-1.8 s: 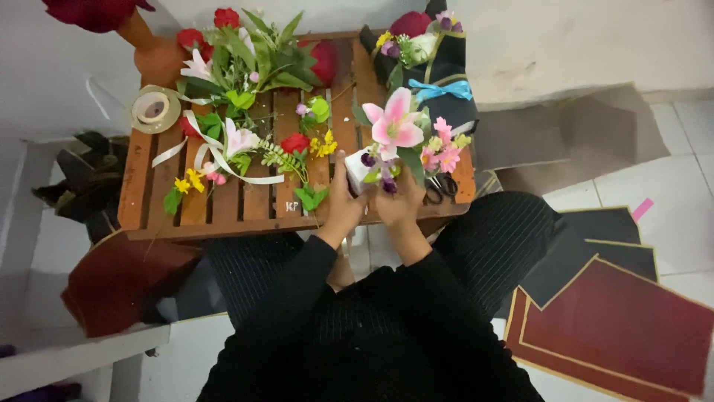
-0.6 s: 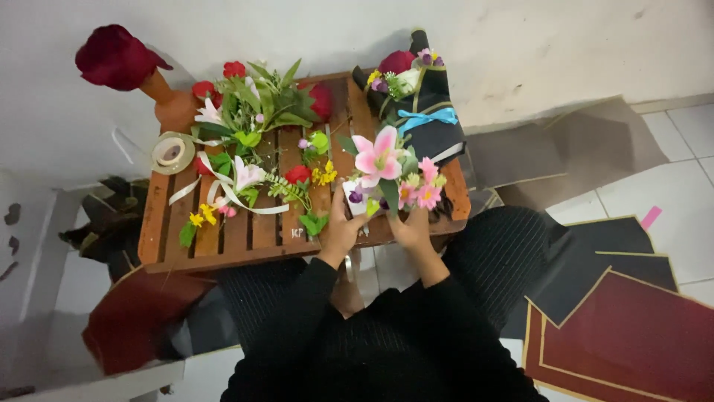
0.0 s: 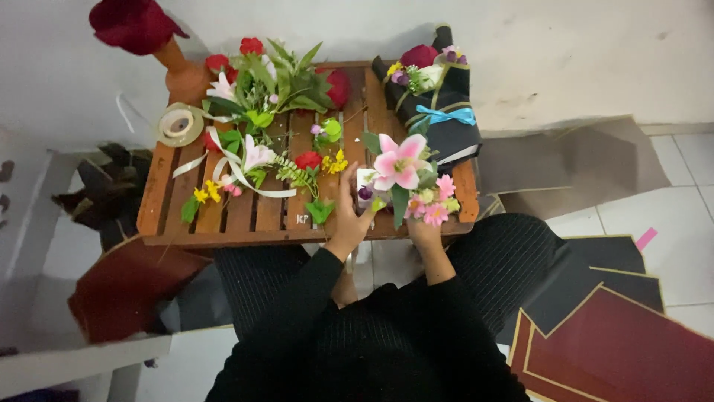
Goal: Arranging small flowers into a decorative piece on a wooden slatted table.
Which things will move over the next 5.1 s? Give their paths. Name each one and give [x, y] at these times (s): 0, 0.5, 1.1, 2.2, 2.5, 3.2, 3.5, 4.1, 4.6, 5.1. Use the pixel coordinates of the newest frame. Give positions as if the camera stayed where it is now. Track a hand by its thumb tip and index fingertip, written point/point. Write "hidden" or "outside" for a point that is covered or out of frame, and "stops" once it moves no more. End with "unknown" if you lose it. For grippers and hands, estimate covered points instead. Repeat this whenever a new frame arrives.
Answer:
yellow flower sprig with green leaves: [203, 198] [203, 198] [203, 198] [216, 167] [320, 185] [321, 185] [332, 199] [349, 228] [363, 250] [364, 255]
left hand: [381, 200]/[354, 162] [374, 195]/[348, 168] [311, 197]/[316, 185] [222, 194]/[223, 195] [305, 202]/[307, 203] [306, 196]/[316, 195] [310, 202]/[316, 204] [317, 218]/[317, 231] [327, 239]/[321, 258] [330, 246]/[328, 263]
right hand: [401, 198]/[410, 179] [398, 197]/[415, 176] [415, 194]/[438, 177] [327, 196]/[323, 182] [318, 194]/[314, 195] [323, 170]/[325, 155] [332, 181]/[326, 166] [330, 207]/[328, 207] [354, 220]/[356, 229] [350, 243]/[353, 243]

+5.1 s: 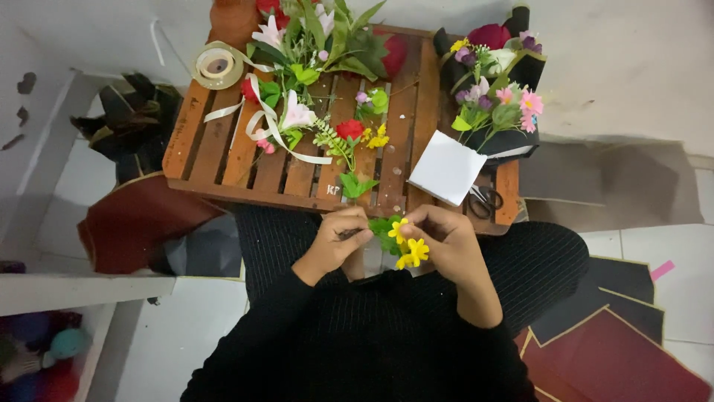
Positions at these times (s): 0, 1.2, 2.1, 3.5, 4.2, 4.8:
yellow flower sprig with green leaves: [404, 241] [397, 219] [406, 218] [386, 197] [397, 202] [406, 206]
left hand: [375, 226]/[368, 243] [370, 215]/[369, 231] [369, 212]/[383, 183] [331, 177]/[333, 178] [391, 231]/[393, 224] [399, 240]/[402, 235]
right hand: [400, 228]/[400, 228] [423, 200]/[419, 215] [430, 198]/[426, 221] [385, 243]/[378, 248] [400, 238]/[407, 219] [435, 215]/[425, 224]

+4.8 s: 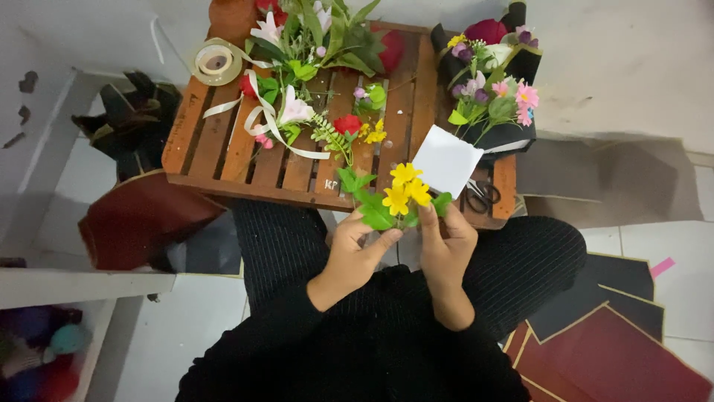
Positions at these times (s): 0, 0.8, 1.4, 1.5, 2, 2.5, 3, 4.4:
yellow flower sprig with green leaves: [402, 197] [408, 196] [406, 197] [397, 194] [408, 198] [412, 202] [403, 195] [419, 209]
right hand: [431, 206]/[421, 216] [420, 209]/[439, 191] [481, 186]/[490, 177] [481, 190]/[482, 177] [427, 205]/[423, 207] [451, 192]/[442, 198] [413, 210]/[416, 200] [429, 208]/[429, 219]

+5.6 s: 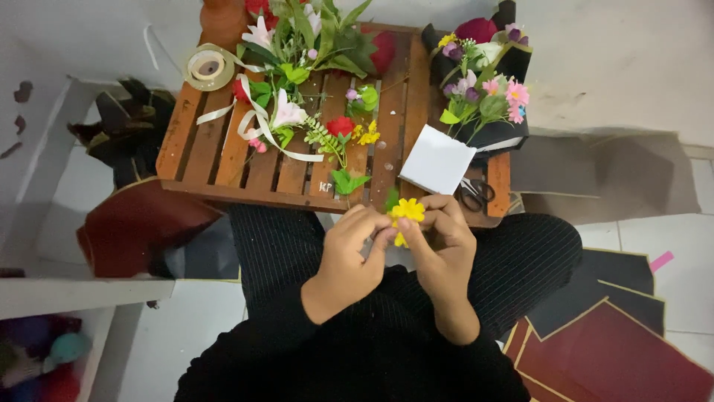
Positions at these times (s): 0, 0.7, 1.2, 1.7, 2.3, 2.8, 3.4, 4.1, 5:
white foam block with pink and purple flowers: [446, 152] [446, 152] [446, 152] [446, 152] [446, 152] [446, 150] [423, 162] [419, 174] [433, 164]
yellow flower sprig with green leaves: [405, 214] [403, 218] [400, 209] [395, 207] [390, 210] [387, 208] [363, 193] stops
left hand: [394, 227]/[398, 238] [385, 219]/[393, 233] [395, 228]/[394, 225] [381, 219]/[384, 223] [377, 214]/[379, 226] [367, 206]/[371, 218] [341, 190]/[348, 198] [331, 188]/[338, 197] [336, 191]/[342, 198]
right hand: [399, 219]/[403, 228] [408, 212]/[401, 227] [411, 214]/[407, 228] [392, 219]/[396, 220] [393, 218]/[394, 231] [444, 159]/[479, 151] [410, 180]/[421, 164] [410, 176]/[422, 173] [439, 174]/[454, 155]

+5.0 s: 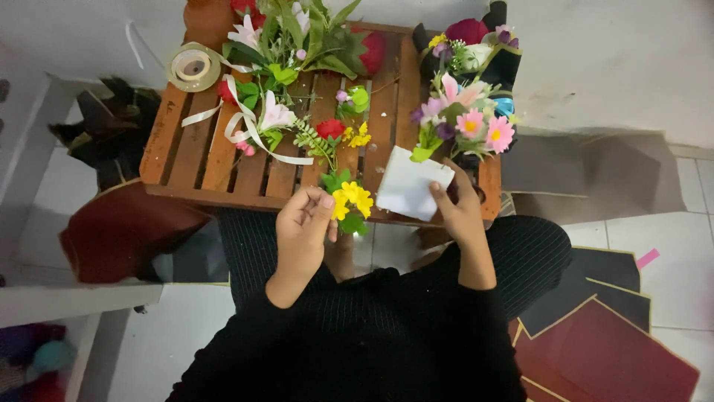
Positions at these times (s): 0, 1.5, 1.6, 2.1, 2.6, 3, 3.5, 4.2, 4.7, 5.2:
yellow flower sprig with green leaves: [351, 202] [378, 209] [377, 209] [378, 206] [385, 215] [384, 213] [391, 224] [390, 225] [386, 222] [381, 225]
left hand: [328, 200]/[333, 206] [370, 221]/[370, 230] [369, 220]/[371, 230] [372, 220]/[374, 229] [378, 228]/[383, 239] [375, 226]/[380, 235] [390, 234]/[391, 244] [385, 239]/[387, 238] [381, 228]/[385, 237] [377, 225]/[383, 237]
right hand: [432, 180]/[447, 160] [385, 225]/[381, 233] [372, 226]/[376, 226] [375, 232]/[378, 226] [396, 217]/[388, 236] [402, 219]/[392, 234] [412, 210]/[406, 204] [404, 222]/[401, 206] [387, 228]/[388, 228] [380, 230]/[382, 221]

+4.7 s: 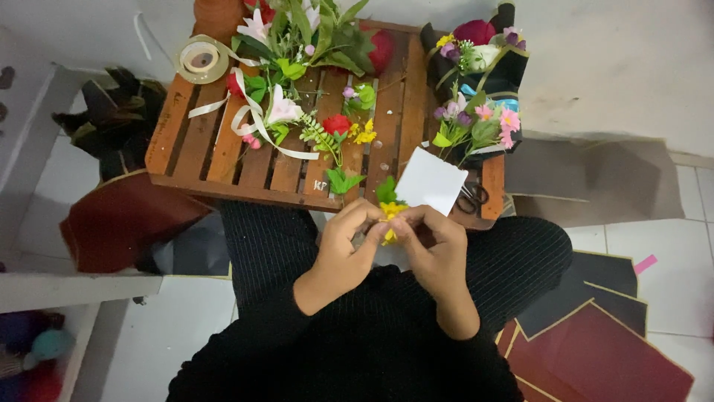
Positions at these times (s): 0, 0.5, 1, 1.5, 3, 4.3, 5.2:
yellow flower sprig with green leaves: [390, 214] [386, 217] [387, 218] [390, 217] [384, 216] [387, 197] [361, 141]
left hand: [386, 220]/[390, 229] [383, 216]/[387, 228] [381, 214]/[383, 225] [389, 219]/[390, 234] [380, 215]/[377, 226] [363, 208]/[361, 172] [359, 189]/[352, 168]
right hand: [392, 220]/[392, 221] [384, 222]/[386, 213] [391, 223]/[388, 213] [401, 209]/[393, 226] [381, 225]/[381, 211] [417, 193]/[408, 201] [411, 180]/[412, 163]

